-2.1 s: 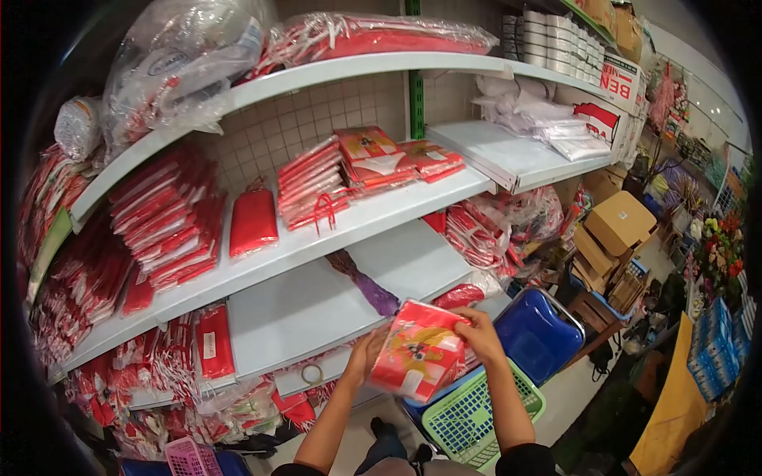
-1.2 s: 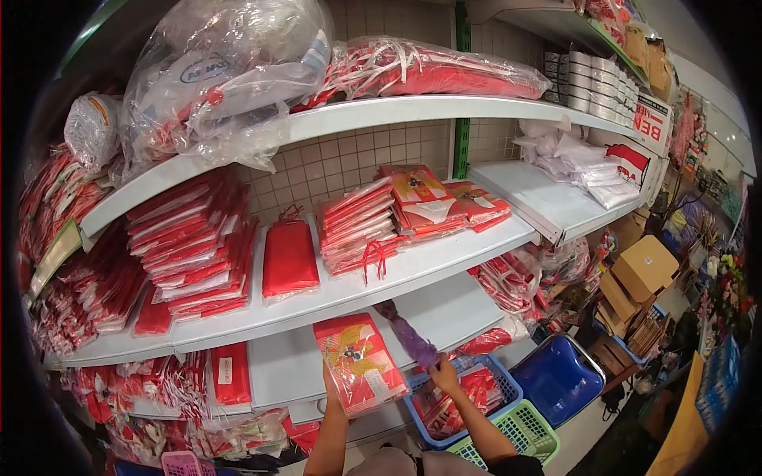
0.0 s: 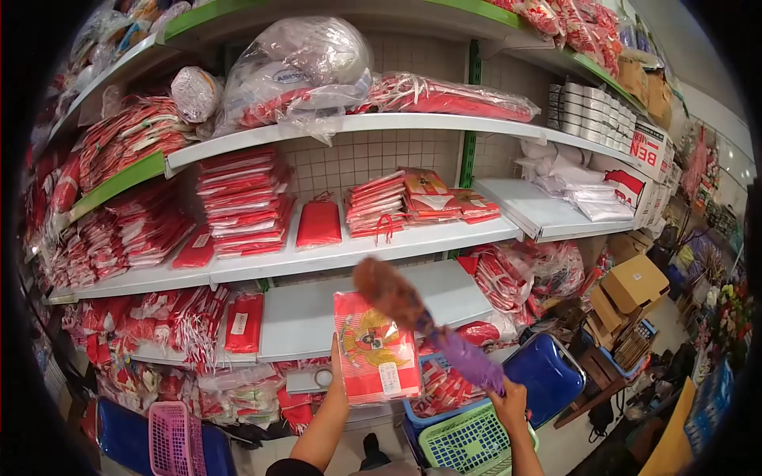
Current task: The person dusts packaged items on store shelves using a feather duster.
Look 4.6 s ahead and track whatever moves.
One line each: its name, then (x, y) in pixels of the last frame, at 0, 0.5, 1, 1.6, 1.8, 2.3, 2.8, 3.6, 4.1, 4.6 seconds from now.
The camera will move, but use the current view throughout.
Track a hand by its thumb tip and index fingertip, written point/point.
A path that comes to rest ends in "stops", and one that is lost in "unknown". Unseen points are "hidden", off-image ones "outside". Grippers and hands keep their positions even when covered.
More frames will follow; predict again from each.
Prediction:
brown and purple feather duster: (441, 337) (448, 355) (422, 344) (427, 369) (415, 375) (409, 348) (411, 293) (487, 255) (363, 316) (396, 294)
red packet with gold emblem: (376, 346) (390, 324) (393, 321) (360, 295) (363, 289) (394, 294) (432, 313) (459, 342) (406, 326) (366, 328)
left hand: (344, 332)/(369, 327) (355, 307)/(382, 303) (344, 304)/(377, 293) (318, 292)/(344, 271) (323, 287)/(344, 270) (341, 294)/(372, 280) (390, 291)/(426, 283) (440, 314)/(444, 303) (361, 331)/(388, 323) (334, 311)/(372, 300)
right hand: (484, 392)/(496, 384) (490, 412)/(499, 403) (461, 401)/(470, 392) (462, 427)/(468, 421) (460, 428)/(464, 424) (467, 396)/(476, 387) (476, 349)/(486, 333) (470, 353)/(469, 344) (422, 395)/(433, 373) (429, 378)/(436, 370)

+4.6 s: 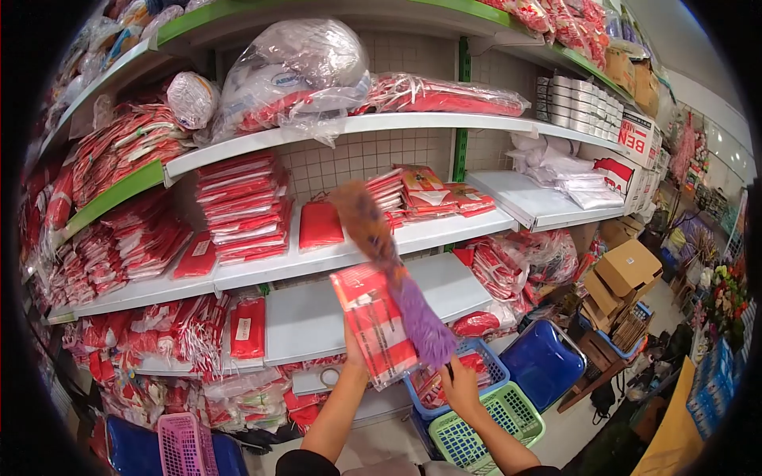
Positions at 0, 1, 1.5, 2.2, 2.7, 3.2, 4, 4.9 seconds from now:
brown and purple feather duster: (404, 289) (303, 300) (287, 347) (378, 363) (444, 327) (444, 293) (447, 282) (447, 282)
red packet with gold emblem: (379, 324) (282, 322) (232, 328) (381, 329) (431, 341) (416, 332) (497, 282) (485, 181)
left hand: (347, 309)/(382, 296) (241, 322)/(265, 303) (195, 336)/(204, 315) (346, 316)/(372, 310) (406, 317)/(427, 320) (397, 308)/(416, 312) (464, 270)/(468, 266) (483, 210)/(476, 192)
right hand: (441, 368)/(446, 360) (353, 371)/(361, 365) (341, 402)/(343, 392) (433, 414)/(437, 407) (474, 376)/(478, 371) (459, 327)/(462, 316) (519, 281)/(519, 281) (507, 179)/(506, 168)

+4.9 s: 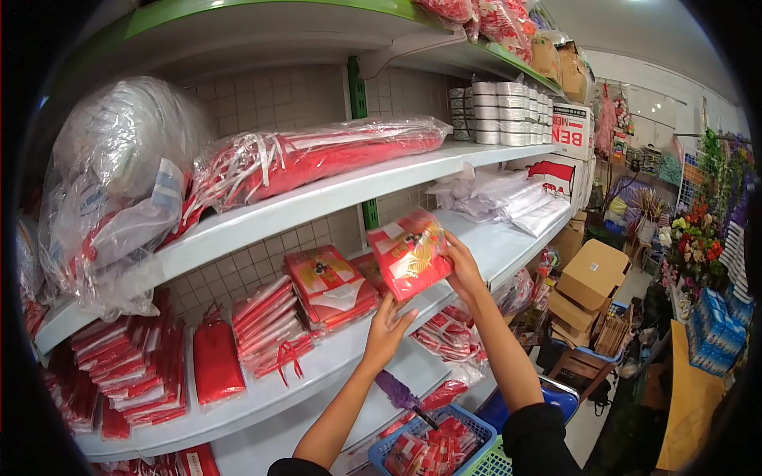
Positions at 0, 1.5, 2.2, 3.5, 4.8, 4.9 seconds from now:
brown and purple feather duster: (394, 389) (394, 389) (394, 389) (394, 389) outside outside
red packet with gold emblem: (410, 253) (391, 266) stops
red packet with gold emblem: hidden (439, 446) (410, 454) (387, 458) outside outside
left hand: (417, 313)/(401, 284) (415, 411)/(417, 402) outside/(387, 472) (357, 446)/(374, 445) unknown
right hand: (441, 249)/(435, 230) (483, 368)/(485, 360) (430, 462)/(430, 453) (403, 432)/(398, 423) outside outside

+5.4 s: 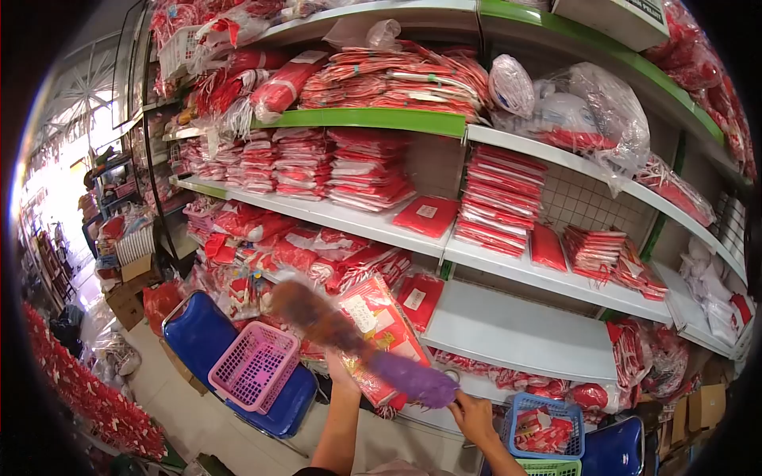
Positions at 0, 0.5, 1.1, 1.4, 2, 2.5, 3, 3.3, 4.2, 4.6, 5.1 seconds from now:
brown and purple feather duster: (375, 361) (387, 366) (397, 353) (416, 338) (445, 311) (438, 273) (353, 365) (367, 353) (515, 367) (553, 393) (554, 406)
red packet with gold emblem: (376, 339) (356, 335) (322, 328) (341, 332) (366, 355) (418, 370) (373, 348) (387, 364) (467, 349) (536, 370) (566, 385)
left hand: (327, 339)/(348, 327) (313, 337)/(336, 321) (289, 333)/(304, 310) (298, 336)/(327, 311) (319, 340)/(352, 324) (374, 339)/(373, 329) (345, 345)/(363, 338) (358, 343)/(379, 337) (454, 339)/(475, 335) (524, 357)/(542, 355) (549, 368)/(564, 372)
right hand: (448, 404)/(455, 397) (444, 410)/(448, 403) (426, 416)/(429, 413) (442, 409)/(444, 405) (458, 381)/(459, 382) (430, 371)/(431, 360) (414, 418)/(422, 407) (433, 413)/(439, 402) (512, 436)/(516, 433) (556, 458)/(561, 456) (566, 466)/(572, 462)

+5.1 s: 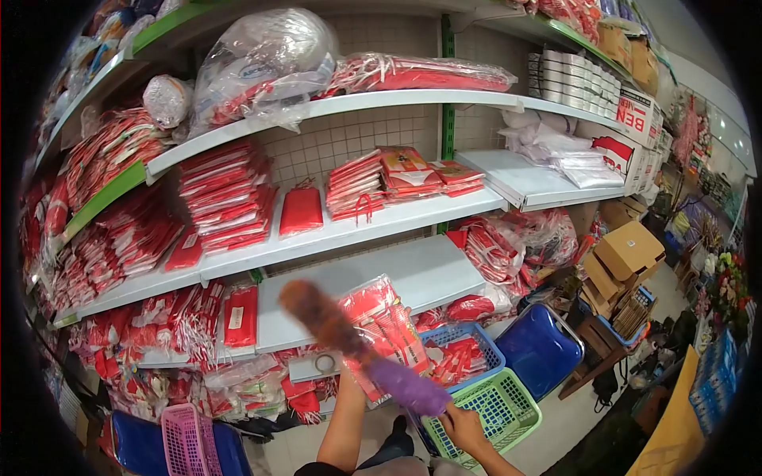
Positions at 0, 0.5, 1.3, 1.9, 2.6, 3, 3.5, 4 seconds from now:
brown and purple feather duster: (374, 367) (401, 329) (419, 272) stops
red packet with gold emblem: (379, 338) (387, 320) (391, 311) (453, 282) (466, 189) (453, 162) (450, 165) (458, 171)
left hand: (346, 332)/(369, 326) (363, 302)/(385, 301) (374, 283)/(394, 285) (422, 241)/(430, 238) (453, 181)/(454, 176) (449, 153)/(442, 148) (456, 175)/(456, 165) (446, 294)/(454, 287)
right hand: (441, 417)/(446, 409) (450, 383)/(456, 378) (426, 293)/(437, 276) (471, 262)/(468, 259) (491, 185)/(488, 168) (471, 159)/(468, 151) (473, 165)/(472, 158) (492, 280)/(495, 275)

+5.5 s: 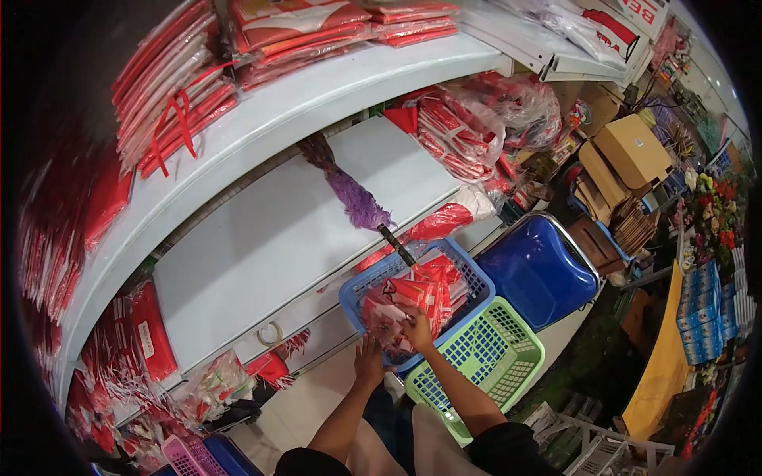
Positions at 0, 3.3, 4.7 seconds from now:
brown and purple feather duster: (352, 198) (165, 470) outside
right hand: (403, 321)/(401, 305) outside outside

